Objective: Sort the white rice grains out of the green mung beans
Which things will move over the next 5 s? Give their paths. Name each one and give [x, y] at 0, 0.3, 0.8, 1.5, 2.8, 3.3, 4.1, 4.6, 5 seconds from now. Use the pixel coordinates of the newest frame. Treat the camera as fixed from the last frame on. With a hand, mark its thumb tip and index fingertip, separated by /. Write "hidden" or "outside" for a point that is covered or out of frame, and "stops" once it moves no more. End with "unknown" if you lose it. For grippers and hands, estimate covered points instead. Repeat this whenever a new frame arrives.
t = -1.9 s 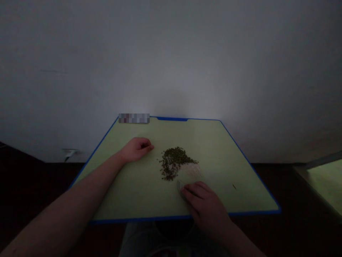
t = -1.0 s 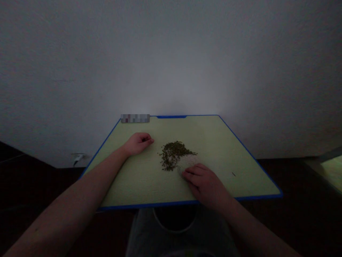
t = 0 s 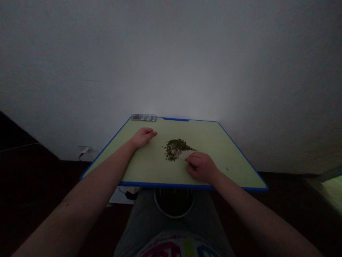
clear plastic scraper: [187, 162] [185, 160] [185, 159] [186, 162] [185, 170] [182, 177] [177, 168] [178, 169] [185, 167]
left hand: [157, 133]/[150, 138] [146, 131]/[142, 135] [149, 126]/[145, 134] [149, 125]/[155, 130] [152, 127]/[156, 132] stops
right hand: [190, 165]/[184, 163] [189, 164]/[184, 162] [191, 163]/[185, 161] [191, 165]/[184, 163] [186, 172]/[181, 173] [186, 180]/[180, 180] [181, 171]/[174, 170] [180, 172]/[173, 170] [190, 170]/[185, 171]

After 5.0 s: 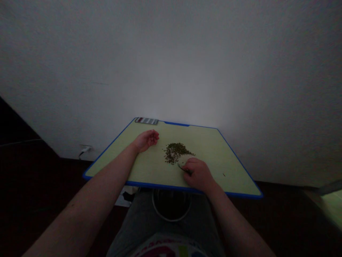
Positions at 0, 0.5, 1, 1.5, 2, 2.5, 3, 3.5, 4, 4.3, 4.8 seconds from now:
clear plastic scraper: [183, 170] [188, 168] [182, 182] [183, 184] [183, 182] [183, 177] [185, 181] [185, 181] [185, 177] [186, 165] [188, 161]
right hand: [188, 173]/[183, 173] [192, 172]/[186, 171] [187, 185]/[180, 185] [186, 189]/[182, 189] [188, 186]/[183, 187] [189, 181]/[183, 181] [190, 184]/[186, 185] [190, 185]/[186, 186] [190, 180]/[186, 181] [190, 170]/[186, 170] [190, 166]/[186, 165]

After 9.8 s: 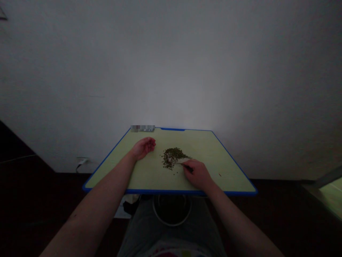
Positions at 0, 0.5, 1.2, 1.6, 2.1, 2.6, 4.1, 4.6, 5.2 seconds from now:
clear plastic scraper: [183, 165] [181, 166] [180, 168] [180, 167] [181, 167] [181, 167] [179, 168] [178, 168] [176, 170]
right hand: [186, 168]/[180, 165] [184, 169]/[178, 167] [183, 171]/[178, 170] [183, 170]/[177, 168] [184, 169]/[178, 167] [183, 169]/[177, 167] [182, 171]/[176, 169] [181, 170]/[175, 168] [179, 172]/[174, 171]

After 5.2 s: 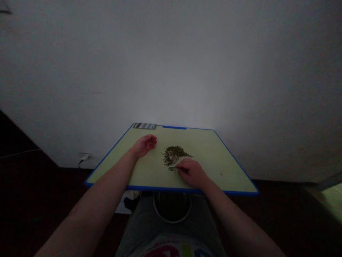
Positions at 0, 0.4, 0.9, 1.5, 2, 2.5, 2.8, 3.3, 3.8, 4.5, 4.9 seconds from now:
clear plastic scraper: [177, 168] [175, 168] [167, 170] [172, 162] [171, 164] [162, 175] [168, 178] [177, 169] [172, 177] [173, 177] [161, 179]
right hand: [180, 170]/[175, 169] [178, 170]/[173, 170] [172, 171]/[166, 164] [177, 163]/[170, 160] [176, 164]/[169, 161] [168, 173]/[160, 171] [171, 175]/[164, 175] [185, 168]/[178, 163] [180, 175]/[173, 169] [180, 177]/[174, 171] [167, 175]/[159, 174]

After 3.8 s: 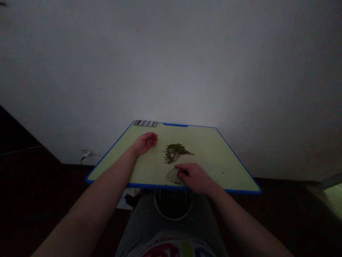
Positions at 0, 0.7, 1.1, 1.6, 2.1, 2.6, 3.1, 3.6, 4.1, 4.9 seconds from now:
clear plastic scraper: [173, 175] [174, 175] [161, 177] [168, 181] [182, 173] [173, 177] [168, 171] [185, 167] [175, 168] [182, 167]
right hand: [181, 173]/[174, 167] [181, 176]/[175, 169] [168, 173]/[159, 172] [175, 177]/[168, 175] [190, 174]/[184, 168] [179, 183]/[171, 178] [170, 181]/[166, 174] [190, 175]/[183, 169] [180, 177]/[174, 171] [187, 176]/[180, 170]

